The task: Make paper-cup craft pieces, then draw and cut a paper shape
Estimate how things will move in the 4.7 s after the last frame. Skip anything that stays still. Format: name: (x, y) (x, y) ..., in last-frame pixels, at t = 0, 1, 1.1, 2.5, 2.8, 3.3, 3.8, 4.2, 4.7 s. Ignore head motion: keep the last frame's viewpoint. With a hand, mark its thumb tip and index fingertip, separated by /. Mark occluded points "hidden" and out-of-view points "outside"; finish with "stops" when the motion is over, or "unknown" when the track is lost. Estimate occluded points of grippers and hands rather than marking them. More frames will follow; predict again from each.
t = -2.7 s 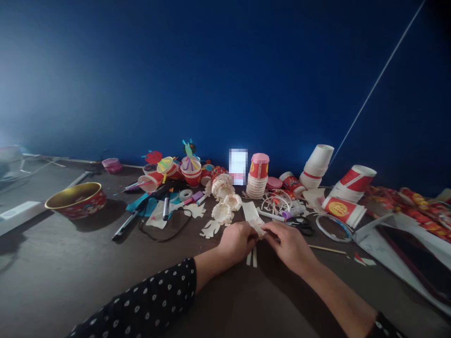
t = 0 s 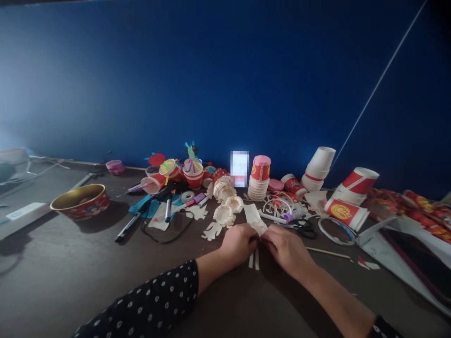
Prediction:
thin wooden stick: (319, 251) (319, 251) (319, 251) (319, 251) (312, 250) (309, 248) (306, 251) (296, 255) (294, 258)
left hand: (255, 241)/(258, 243) (255, 241)/(258, 241) (256, 241)/(258, 241) (255, 240)/(259, 241) (257, 240)/(257, 242) (249, 249)/(256, 243) (260, 272)/(258, 254) (257, 265)/(254, 260) (258, 262)/(257, 263)
right hand: (265, 237)/(260, 243) (265, 238)/(260, 243) (264, 238)/(260, 243) (266, 237)/(262, 243) (275, 237)/(269, 241) (281, 240)/(278, 240) (283, 245)/(281, 251) (273, 252)/(271, 257) (272, 258)/(268, 262)

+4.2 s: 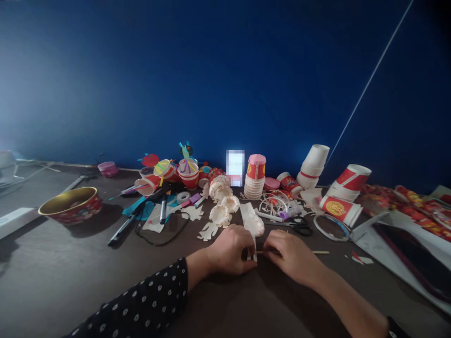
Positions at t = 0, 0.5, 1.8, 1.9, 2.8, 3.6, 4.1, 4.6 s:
left hand: (253, 264)/(251, 258) (254, 261)/(254, 262) (248, 255)/(255, 260) (248, 255)/(254, 260) (251, 260)/(252, 261) (249, 255)/(252, 261) (247, 253)/(252, 261) (247, 250)/(252, 255)
right hand: (269, 251)/(267, 256) (268, 257)/(264, 261) (266, 256)/(267, 265) (266, 256)/(266, 265) (262, 259)/(261, 266) (261, 262)/(260, 267) (262, 266)/(257, 267) (263, 270)/(254, 267)

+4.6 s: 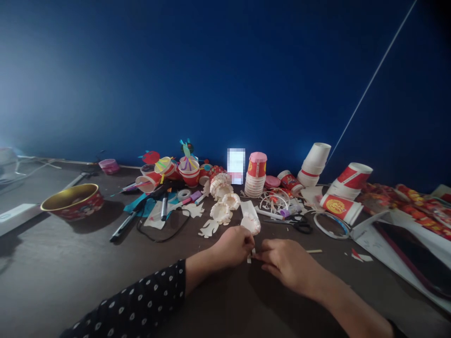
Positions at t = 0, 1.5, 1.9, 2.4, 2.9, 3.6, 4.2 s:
left hand: (247, 247)/(253, 252) (250, 256)/(253, 258) (248, 254)/(252, 257) (247, 257)/(252, 259) (248, 258)/(252, 257) (247, 254)/(252, 257) (248, 253)/(251, 254)

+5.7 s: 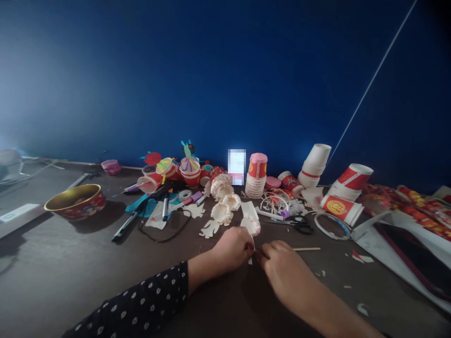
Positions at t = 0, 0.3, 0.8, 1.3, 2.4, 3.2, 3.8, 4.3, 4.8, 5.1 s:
thin wooden stick: (284, 250) (285, 250) (284, 249) (283, 248) (282, 246) (282, 244) (282, 242) stops
left hand: (249, 251)/(254, 254) (245, 250)/(253, 250) (242, 243)/(250, 246) (243, 241)/(250, 245) (249, 246)/(252, 251) (244, 245)/(251, 243) (245, 243)/(247, 245) (247, 241)/(247, 245) stops
right hand: (262, 260)/(258, 262) (262, 261)/(257, 260) (263, 258)/(257, 256) (265, 254)/(255, 252) (274, 251)/(255, 244) (267, 251)/(258, 253) (265, 247)/(258, 249) (265, 246)/(257, 246) (277, 251)/(257, 241) (279, 249)/(264, 246)

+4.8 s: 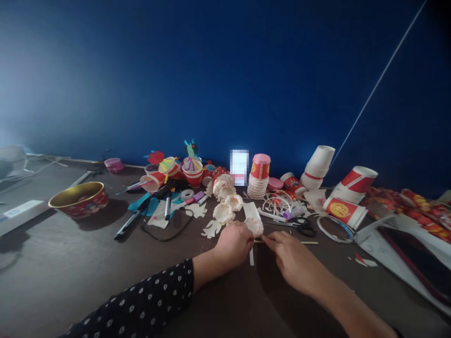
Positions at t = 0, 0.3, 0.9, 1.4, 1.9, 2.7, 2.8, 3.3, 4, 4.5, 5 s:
thin wooden stick: (284, 242) (284, 242) (284, 241) (284, 240) (283, 239) (283, 239) (283, 239) (283, 238) (284, 238) (292, 237) (303, 239)
right hand: (279, 253)/(259, 242) (281, 251)/(266, 248) (278, 246)/(265, 249) (276, 244)/(265, 248) (278, 247)/(265, 248) (280, 250)/(264, 243) (280, 250)/(264, 244) (272, 240)/(265, 243) (269, 234)/(266, 241) (283, 233)/(280, 243) (263, 235)/(256, 232)

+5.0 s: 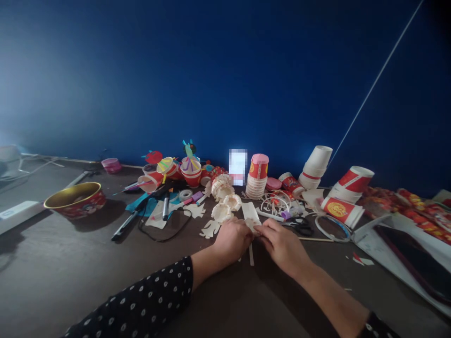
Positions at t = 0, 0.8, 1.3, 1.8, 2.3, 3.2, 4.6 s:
thin wooden stick: (303, 238) (303, 238) (303, 238) (303, 238) (303, 238) (295, 237) (287, 251)
right hand: (262, 235)/(254, 232) (258, 234)/(252, 241) (261, 235)/(251, 234) (259, 235)/(253, 240) (257, 234)/(251, 238) (280, 231)/(277, 230) (260, 264)/(260, 268)

